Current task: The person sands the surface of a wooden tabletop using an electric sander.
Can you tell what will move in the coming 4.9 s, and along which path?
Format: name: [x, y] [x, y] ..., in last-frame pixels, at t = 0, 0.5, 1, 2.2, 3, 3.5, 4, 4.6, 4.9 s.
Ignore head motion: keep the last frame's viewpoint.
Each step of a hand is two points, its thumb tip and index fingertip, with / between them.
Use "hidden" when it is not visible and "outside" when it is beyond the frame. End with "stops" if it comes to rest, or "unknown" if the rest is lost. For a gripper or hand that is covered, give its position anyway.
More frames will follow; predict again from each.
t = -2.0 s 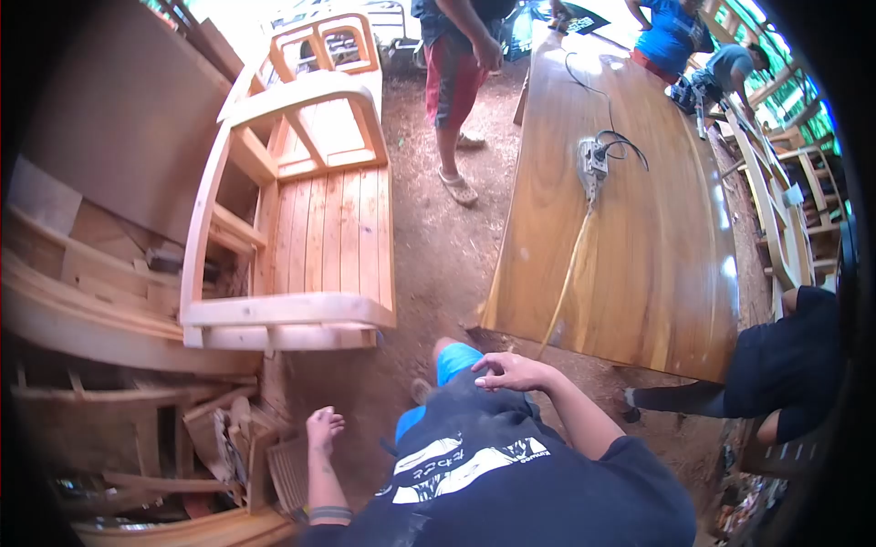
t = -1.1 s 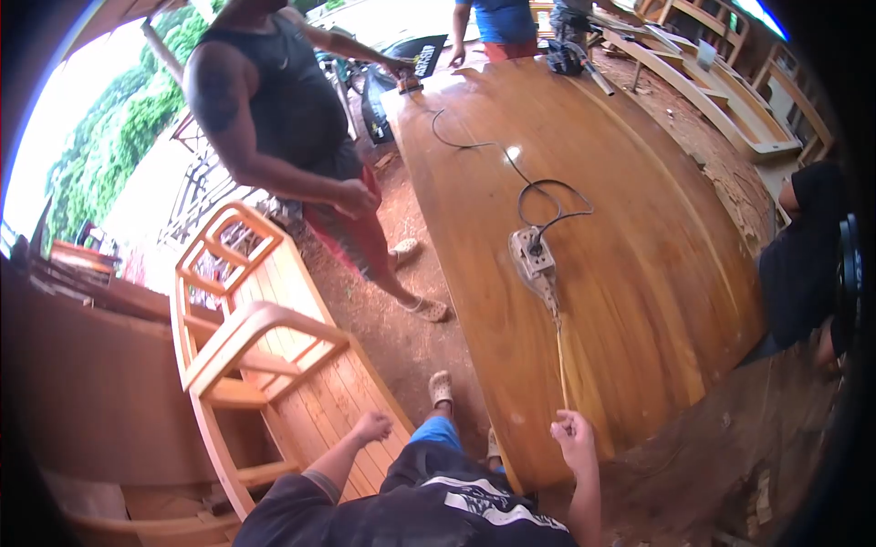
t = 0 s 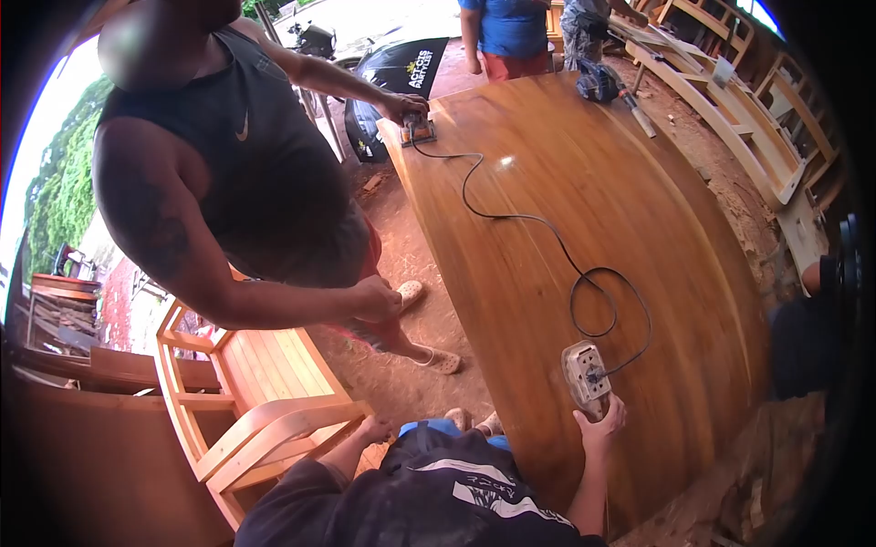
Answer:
orange and black electric sander: [418, 129] [418, 129] [418, 129] [487, 152] [466, 210] [422, 187] [396, 137] [404, 142] [399, 127]
white power strip: [586, 373] [601, 369] [643, 350] stops
black sander power cord: [545, 224] [545, 224] [545, 224] [519, 265] [514, 372] [483, 389] [445, 303] [451, 313] [441, 293]
left hand: [391, 424]/[392, 429] [407, 394]/[402, 400] [446, 190]/[443, 193] [496, 144]/[490, 134] [468, 204]/[463, 186] [422, 180]/[418, 164] [396, 129]/[393, 117] [407, 147]/[406, 134] [399, 124]/[398, 115]
right hand: [577, 415]/[611, 391] [592, 402]/[626, 380] [618, 388]/[656, 388] [522, 272]/[528, 276] [594, 455]/[593, 460] [558, 454]/[558, 457] [514, 356]/[517, 362] [530, 343]/[531, 353] [515, 324]/[518, 334]

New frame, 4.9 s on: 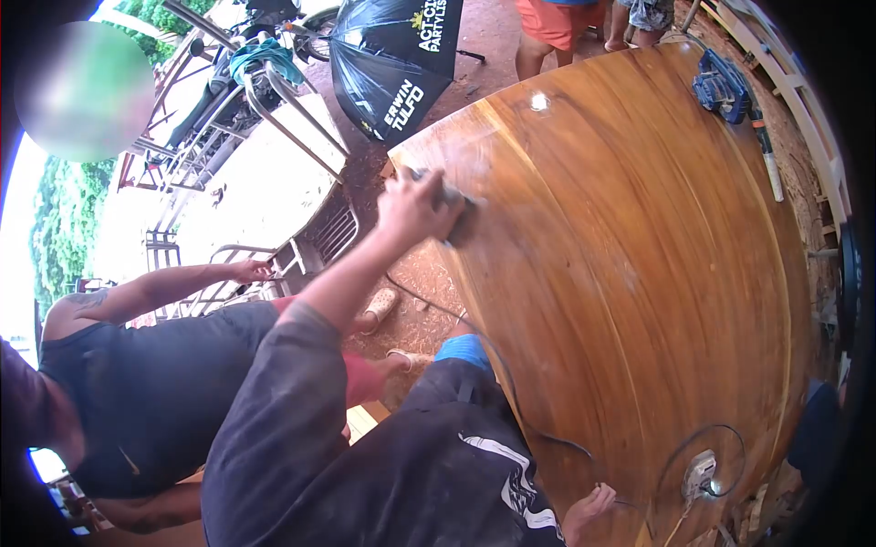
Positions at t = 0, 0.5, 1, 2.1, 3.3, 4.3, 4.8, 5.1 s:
orange and black electric sander: [452, 213] [439, 190] [411, 136] [541, 263] [473, 138] [533, 185] [474, 59] [483, 58]
black sander power cord: [523, 421] [510, 416] [516, 379] [520, 406] [467, 352] [479, 341] [465, 292] [486, 281]
left hand: [449, 203]/[440, 175] [438, 216]/[450, 183] [413, 136]/[412, 114] [523, 297]/[550, 283] [454, 143]/[478, 137] [539, 188]/[571, 182] [464, 22]/[508, 31] [458, 28]/[487, 37]
right hand: [599, 487]/[600, 486] [577, 466]/[576, 467] [563, 446]/[561, 444] [575, 447]/[571, 449] [490, 430]/[486, 432] [510, 409]/[509, 408] [499, 467]/[507, 463] [511, 432]/[513, 432]

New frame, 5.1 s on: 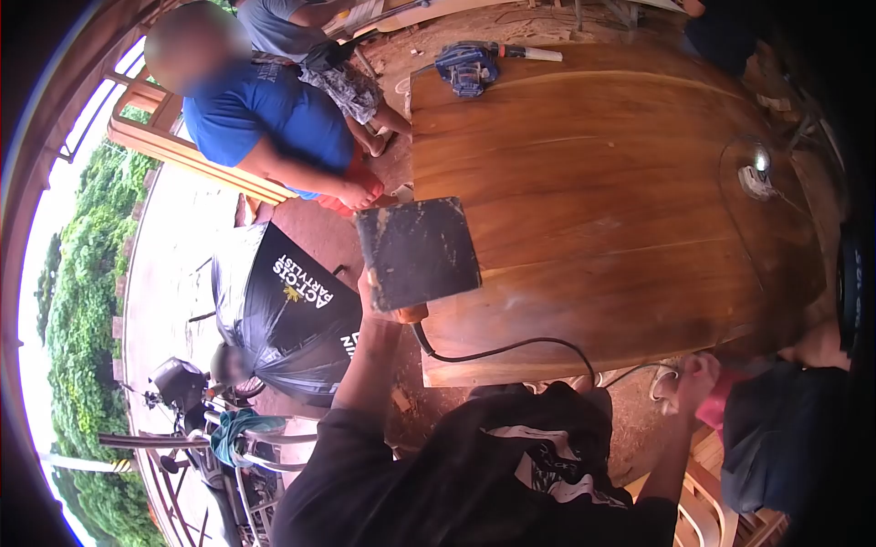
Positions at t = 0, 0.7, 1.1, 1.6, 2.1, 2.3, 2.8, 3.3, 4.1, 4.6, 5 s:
orange and black electric sander: [416, 257] [450, 302] [560, 310] [728, 316] [769, 311] [768, 315] [707, 340] [531, 352] [741, 338] [736, 327] [587, 347]
black sander power cord: [572, 350] [641, 396] [644, 436] [634, 443] [691, 424] [697, 424] [660, 419] [646, 396] [640, 437] [647, 435] [619, 391]
left hand: [367, 261]/[387, 243] [442, 307]/[445, 278] [546, 324]/[561, 309] [722, 316]/[738, 307] [779, 305]/[785, 294] [779, 314]/[786, 302] [706, 343]/[717, 330] [515, 367]/[533, 349] [736, 344]/[751, 334] [737, 344]/[746, 332] [586, 369]/[602, 351]
right hand: [697, 359]/[697, 357] [567, 421]/[568, 416] [627, 432]/[628, 428] [713, 443]/[715, 438] [771, 425]/[774, 420] [772, 418]/[775, 414] [725, 413]/[728, 410] [624, 397]/[626, 391] [719, 430]/[724, 426] [721, 423]/[725, 419] [660, 377]/[663, 368]

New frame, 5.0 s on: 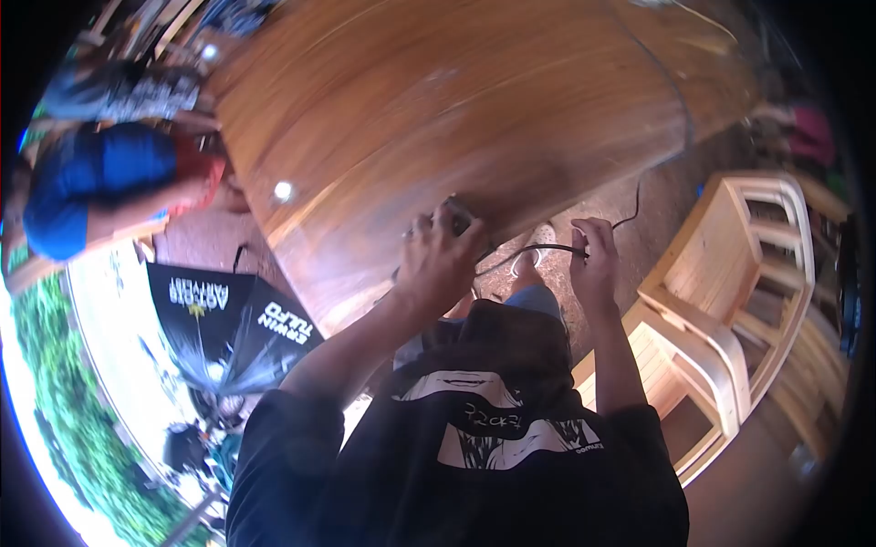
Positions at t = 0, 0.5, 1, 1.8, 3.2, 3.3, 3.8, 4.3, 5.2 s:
orange and black electric sander: [456, 230] [313, 323] [547, 178] [610, 64] [315, 205] [367, 170] [617, 49] [650, 39] [275, 256]
black sander power cord: [550, 248] [648, 186] [648, 186] [648, 186] [648, 186] [648, 186] [648, 186] [648, 186] hidden
left hand: [467, 256]/[478, 227] [311, 333]/[293, 311] [559, 215]/[574, 185] [652, 72]/[650, 54] [300, 203]/[278, 197] [356, 169]/[331, 155] [622, 63]/[620, 39] [687, 55]/[684, 40] [260, 249]/[242, 249]
right hand: [577, 231]/[576, 219] [425, 306]/[404, 278] [613, 196]/[613, 152] [693, 135]/[679, 96] [493, 193]/[452, 185] [526, 171]/[485, 158] [674, 122]/[655, 83] [702, 115]/[691, 77] [437, 237]/[397, 237]

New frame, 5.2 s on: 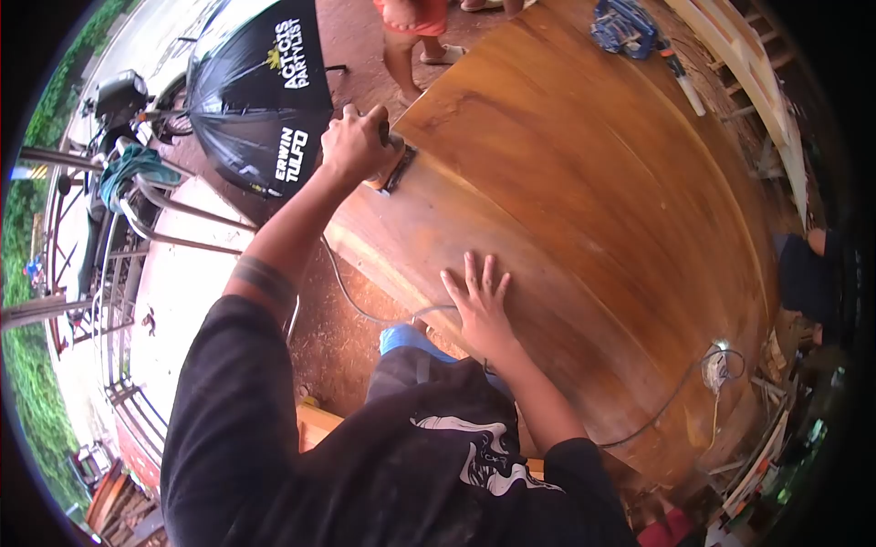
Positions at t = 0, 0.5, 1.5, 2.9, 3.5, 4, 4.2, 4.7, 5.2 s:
orange and black electric sander: [387, 160] [506, 310] [372, 265] [648, 468] [643, 460] [635, 408] [557, 362] [402, 243] [608, 337]
black sander power cord: hidden hidden hidden [586, 459] [603, 476] [681, 486] [708, 385] [581, 257] [648, 240]
left hand: [390, 141]/[381, 119] [510, 339]/[526, 307] [389, 279]/[372, 251] [639, 469]/[650, 471] [631, 464]/[643, 467] [635, 410]/[649, 394] [566, 359]/[568, 334] [404, 228]/[381, 195] [564, 349]/[618, 354]
right hand: [461, 306]/[447, 272] [543, 398]/[555, 365] [463, 359]/[441, 333] [598, 476]/[621, 469] [613, 495]/[631, 488] [698, 501]/[727, 487] [731, 420]/[757, 399] [693, 196]/[728, 188] [606, 366]/[625, 350]

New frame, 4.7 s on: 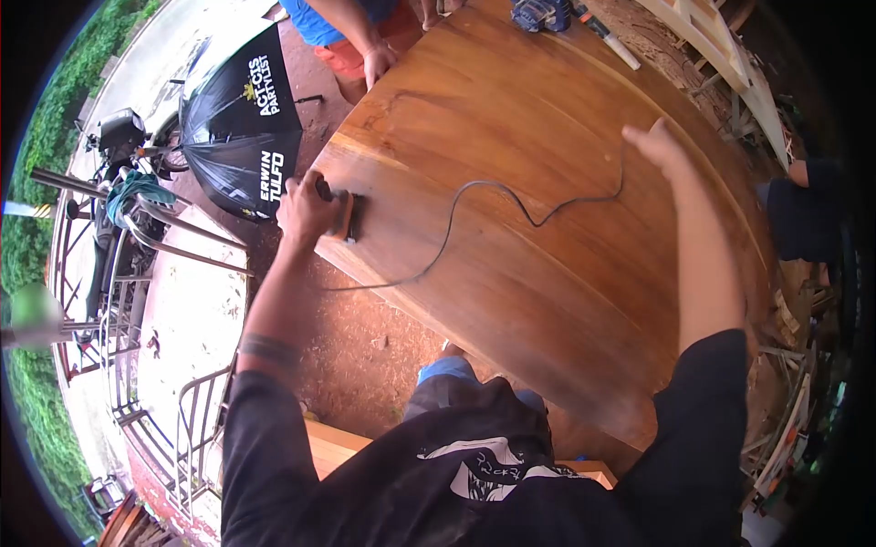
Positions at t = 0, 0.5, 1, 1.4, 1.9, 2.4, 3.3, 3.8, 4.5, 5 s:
orange and black electric sander: [338, 213] [476, 219] [545, 361] [624, 441] [678, 476] [698, 479] [699, 473] [701, 475] [699, 475] [693, 481]
black sander power cord: [531, 222] [750, 423] stops
left hand: [338, 199]/[319, 175] [435, 239]/[484, 227] [513, 369]/[552, 372] [611, 442]/[626, 447] [679, 473]/[688, 474] [702, 479]/[708, 480] [704, 472]/[711, 471] [706, 475]/[712, 475] [703, 475]/[710, 473] [698, 480]/[704, 480]
right hand: [622, 128]/[664, 117] [568, 321]/[586, 300] [577, 440]/[599, 443] [601, 469]/[609, 472] [501, 490]/[502, 485] [508, 500]/[504, 495] [511, 506]/[507, 501] [520, 508]/[517, 503] [523, 507]/[520, 503] [515, 497]/[513, 493]

